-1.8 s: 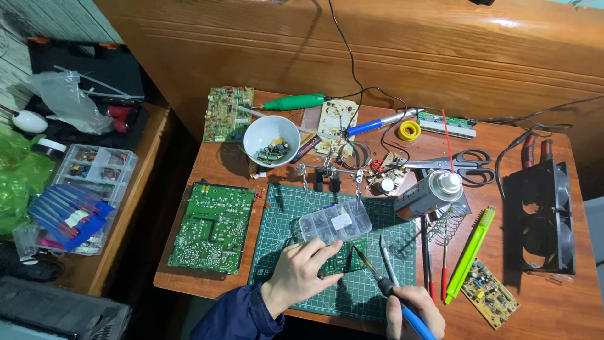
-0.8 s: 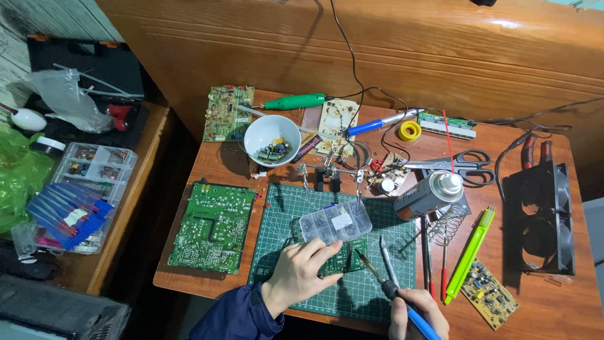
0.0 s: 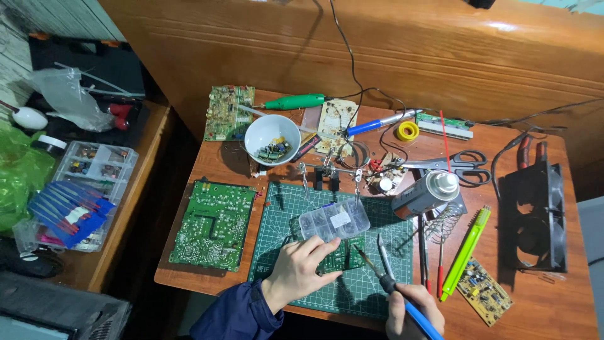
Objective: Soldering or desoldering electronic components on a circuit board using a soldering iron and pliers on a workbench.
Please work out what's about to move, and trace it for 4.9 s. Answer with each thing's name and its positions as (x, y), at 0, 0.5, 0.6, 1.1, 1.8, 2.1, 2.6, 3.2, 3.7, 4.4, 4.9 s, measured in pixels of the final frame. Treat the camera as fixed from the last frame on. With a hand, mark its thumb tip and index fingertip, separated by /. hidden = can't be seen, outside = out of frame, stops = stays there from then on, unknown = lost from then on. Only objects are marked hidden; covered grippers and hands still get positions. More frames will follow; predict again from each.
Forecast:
blue-handled soldering iron with black collar: (390, 286) (387, 283) (387, 284) (388, 285) (409, 317) (410, 320) (415, 327) (429, 325) (422, 305) (399, 288) (397, 289)
right hand: (396, 290)/(397, 283) (394, 287)/(394, 283) (394, 288)/(394, 283) (392, 290)/(393, 284) (413, 322)/(414, 320) (414, 324)/(414, 325) (417, 328)/(418, 329) (439, 327)/(438, 325) (434, 307)/(431, 301) (407, 291)/(406, 288) (403, 294)/(404, 288)

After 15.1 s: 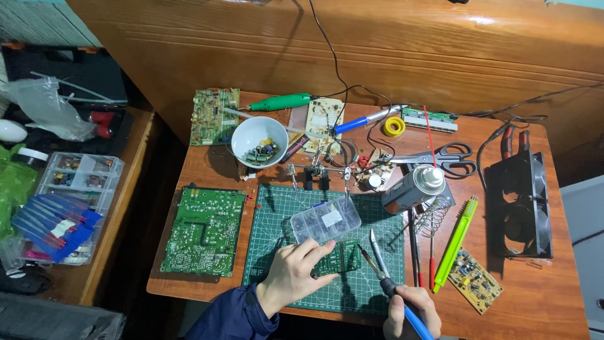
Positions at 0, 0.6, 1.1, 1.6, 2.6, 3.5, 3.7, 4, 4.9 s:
blue-handled soldering iron with black collar: (390, 288) (391, 290) (391, 289) (391, 290) (398, 294) (398, 319) (405, 319) (392, 290) (388, 285)
right hand: (399, 293)/(398, 287) (400, 294)/(400, 288) (399, 293)/(398, 287) (400, 294)/(400, 289) (406, 299)/(406, 294) (400, 324)/(401, 323) (409, 323)/(410, 318) (399, 297)/(400, 290) (395, 290)/(395, 286)

